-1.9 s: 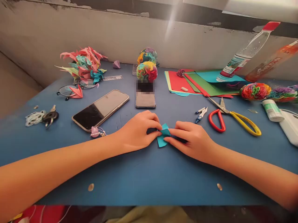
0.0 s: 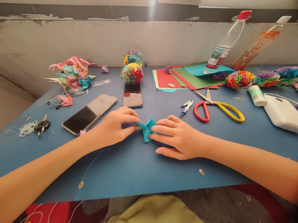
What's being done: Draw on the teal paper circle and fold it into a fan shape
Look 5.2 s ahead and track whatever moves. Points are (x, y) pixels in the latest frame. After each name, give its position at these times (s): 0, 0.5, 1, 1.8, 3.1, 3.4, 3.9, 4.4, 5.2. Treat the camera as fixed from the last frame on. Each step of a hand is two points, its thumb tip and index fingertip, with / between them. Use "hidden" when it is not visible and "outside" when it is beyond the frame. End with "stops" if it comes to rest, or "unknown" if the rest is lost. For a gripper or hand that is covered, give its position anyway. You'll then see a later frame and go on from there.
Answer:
blue and silver drawing compass: (187, 107) (187, 107) (187, 107) hidden hidden hidden hidden hidden (195, 113)
right hand: (157, 152)/(152, 139) (154, 151)/(146, 136) (156, 148)/(150, 135) (171, 111)/(175, 114) (170, 106)/(175, 110) (169, 107)/(174, 109) (167, 109)/(176, 113) (237, 77)/(207, 106) (194, 87)/(188, 105)

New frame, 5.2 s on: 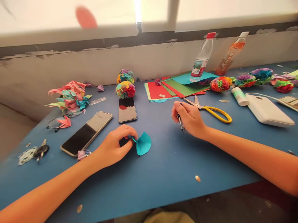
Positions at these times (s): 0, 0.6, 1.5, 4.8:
blue and silver drawing compass: (180, 121) (174, 121) (167, 118) (177, 119)
left hand: (129, 139)/(136, 140) (134, 140)/(139, 139) (136, 141)/(140, 140) (141, 145)/(142, 143)
right hand: (175, 100)/(174, 114) (175, 106)/(172, 118) (162, 113)/(160, 116) (170, 111)/(172, 127)

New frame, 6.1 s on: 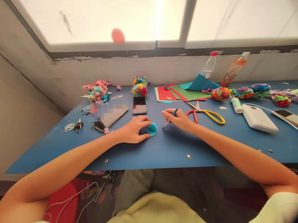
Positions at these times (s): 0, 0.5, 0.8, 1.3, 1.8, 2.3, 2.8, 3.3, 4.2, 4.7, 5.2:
blue and silver drawing compass: (170, 119) (172, 120) (172, 118) (172, 116) (164, 116) (168, 117) (166, 114) (163, 115) stops
right hand: (163, 111)/(169, 120) (164, 113)/(165, 126) (165, 109)/(166, 126) (175, 101)/(169, 123) (164, 106)/(166, 114) (166, 106)/(169, 114) (163, 113)/(165, 109) (161, 115)/(162, 108) (163, 116)/(162, 107) (165, 116)/(162, 115) (164, 120)/(170, 122)

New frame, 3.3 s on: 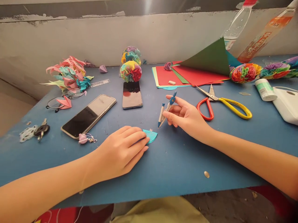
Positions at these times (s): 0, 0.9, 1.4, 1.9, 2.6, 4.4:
teal paper circle: (149, 136) (152, 131) (151, 132) (152, 133) (150, 134) (148, 128)
blue and silver drawing compass: (166, 110) (169, 109) (164, 109) (167, 111) (169, 105) (173, 101)
left hand: (144, 148)/(150, 143) (144, 145)/(153, 138) (146, 144)/(154, 133) (145, 140)/(151, 141) (147, 140)/(156, 127) unknown
right hand: (163, 113)/(164, 98) (166, 113)/(164, 98) (168, 111)/(163, 108) (167, 116)/(175, 119) (167, 113)/(165, 115) (170, 105)/(170, 107)

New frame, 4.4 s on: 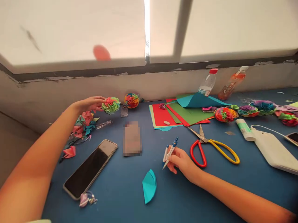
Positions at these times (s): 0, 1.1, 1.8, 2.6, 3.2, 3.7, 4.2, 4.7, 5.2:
teal paper circle: (149, 186) (149, 189) (151, 189) (150, 188) (153, 191) (153, 191) (152, 193) (150, 196) (151, 201)
blue and silver drawing compass: (169, 153) (163, 164) (161, 167) (160, 167) (158, 167) (160, 171) (161, 168) (152, 181) (152, 179)
right hand: (167, 158)/(167, 159) (159, 172)/(160, 174) (156, 175)/(153, 178) (155, 176)/(154, 180) (156, 177)/(153, 179) (159, 187)/(158, 180) (163, 158)/(161, 157) (155, 180)/(153, 177) (152, 178)/(150, 175)

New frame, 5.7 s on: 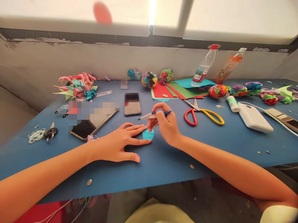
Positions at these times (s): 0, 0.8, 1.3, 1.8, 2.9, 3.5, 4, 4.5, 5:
teal paper circle: (148, 134) (147, 134) (147, 134) (147, 134) (147, 139) stops
blue and silver drawing compass: (153, 115) (146, 120) (146, 120) (145, 128) (143, 136) (142, 136) (141, 136) (144, 134) (145, 134)
left hand: (139, 161)/(151, 142) (143, 152)/(145, 147) (133, 172)/(123, 172) (116, 128)/(117, 139) (132, 138)/(142, 141) (133, 139)/(141, 145) stops
right hand: (156, 112)/(156, 109) (148, 105)/(151, 110) (148, 107)/(150, 111) (148, 112)/(150, 116) (145, 121)/(149, 126) (143, 121)/(146, 126) (144, 122)/(147, 127) (145, 121)/(148, 126) (146, 120)/(150, 125)

